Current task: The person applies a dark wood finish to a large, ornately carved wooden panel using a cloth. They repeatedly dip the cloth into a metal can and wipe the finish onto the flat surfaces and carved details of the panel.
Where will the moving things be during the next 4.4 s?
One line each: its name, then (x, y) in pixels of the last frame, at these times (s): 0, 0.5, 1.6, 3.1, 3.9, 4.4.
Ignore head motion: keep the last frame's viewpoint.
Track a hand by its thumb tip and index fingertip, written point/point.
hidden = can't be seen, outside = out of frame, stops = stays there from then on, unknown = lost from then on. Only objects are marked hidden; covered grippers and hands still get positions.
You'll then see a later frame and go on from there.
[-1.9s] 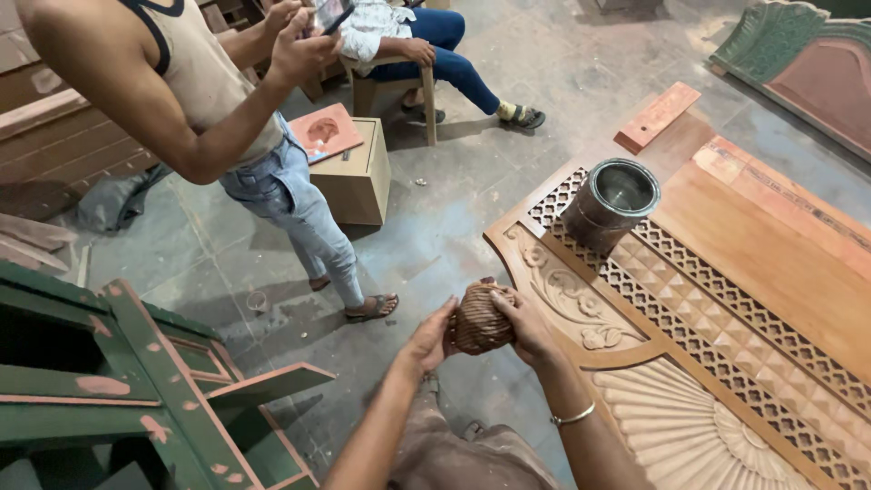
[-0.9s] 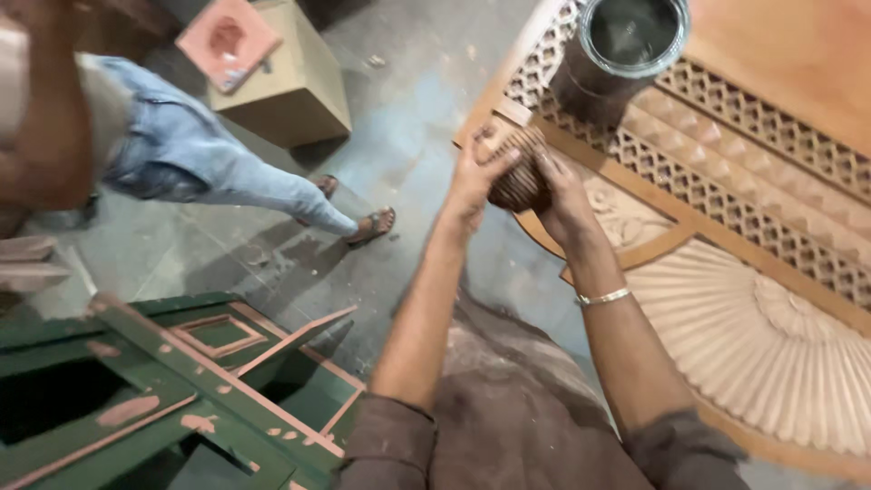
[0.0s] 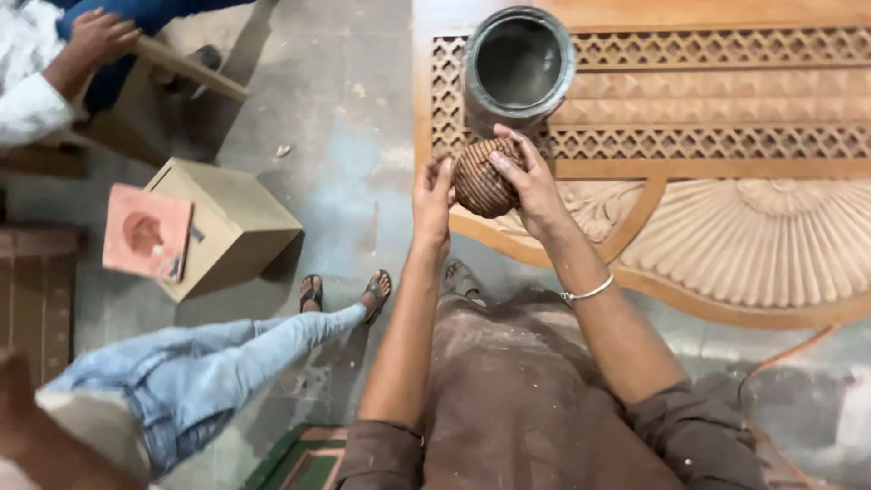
brown striped cloth wad: (486, 178) (532, 191) (474, 126) (516, 68) (516, 81) (541, 75)
left hand: (451, 164)/(448, 154) (499, 157)/(487, 139) (440, 121)/(447, 121) (498, 95)/(490, 81) (479, 98)/(483, 93) (475, 96)/(484, 92)
right hand: (498, 158)/(494, 139) (548, 167)/(530, 155) (493, 93)/(475, 100) (538, 57)/(525, 52) (512, 91)/(519, 82) (543, 57)/(522, 63)

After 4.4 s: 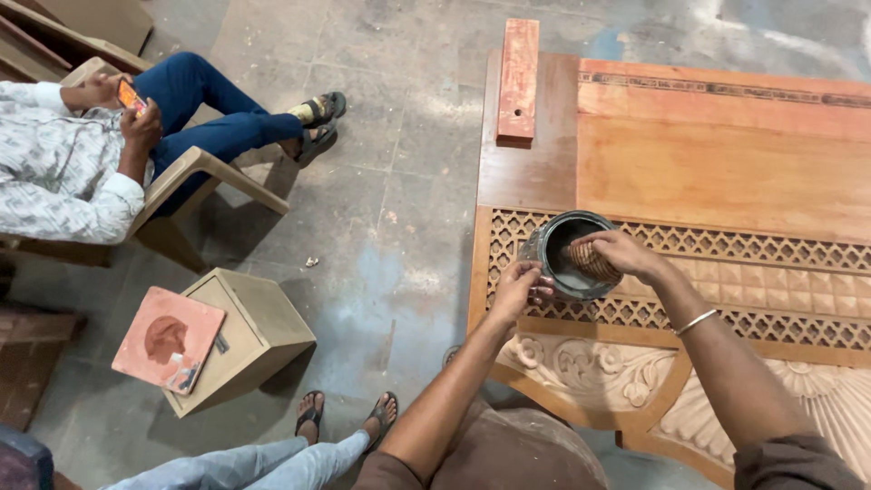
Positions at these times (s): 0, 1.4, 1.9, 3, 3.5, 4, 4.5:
brown striped cloth wad: (592, 259) (600, 246) (603, 254) (575, 274) (568, 270) (580, 282) (614, 295)
left hand: (536, 269)/(542, 265) (531, 270)/(538, 269) (533, 268)/(539, 265) (515, 273)/(532, 272) (534, 292)/(538, 288) (525, 323)/(530, 319) (539, 327)/(544, 322)
right hand: (595, 245)/(574, 246) (585, 247)/(579, 232) (594, 242)/(584, 240) (583, 286)/(580, 282) (575, 287)/(571, 278) (588, 286)/(577, 275) (610, 282)/(608, 264)

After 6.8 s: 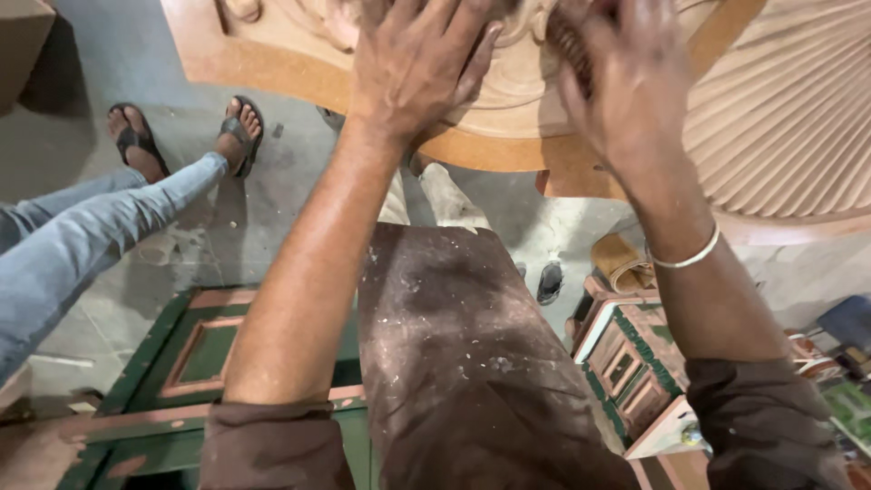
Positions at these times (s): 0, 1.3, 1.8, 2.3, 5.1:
brown striped cloth wad: (572, 44) (596, 42) (571, 2) (530, 17) (531, 89)
left hand: (480, 33)/outside (487, 17)/outside (487, 27)/outside (485, 31)/outside (472, 50)/outside
right hand: (586, 60)/(588, 14) (574, 49)/(571, 12) (573, 52)/(559, 9) (548, 87)/(541, 9) (522, 93)/(522, 91)

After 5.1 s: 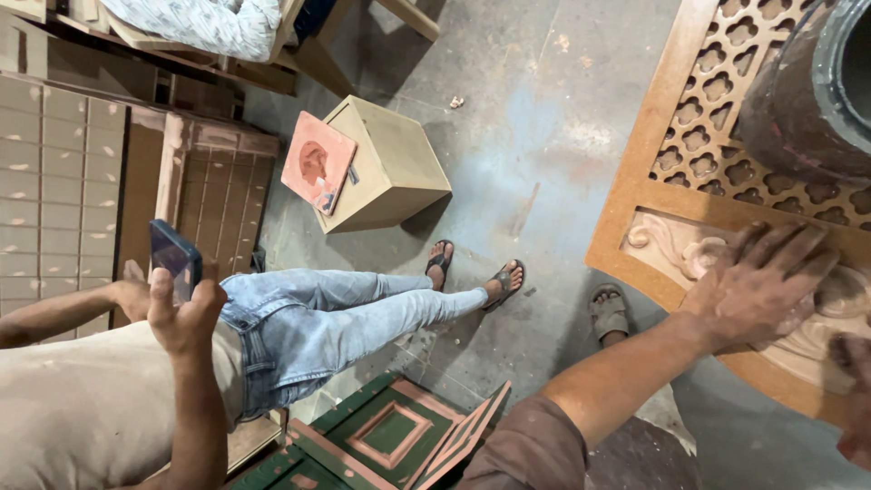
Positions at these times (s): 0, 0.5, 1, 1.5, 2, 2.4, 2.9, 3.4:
brown striped cloth wad: (847, 354) (864, 358) outside outside outside outside (844, 349) outside
left hand: (811, 307)/(831, 253) (805, 303)/(828, 251) (821, 308)/(814, 289) (804, 298)/(827, 246) (804, 298)/(828, 249) stops

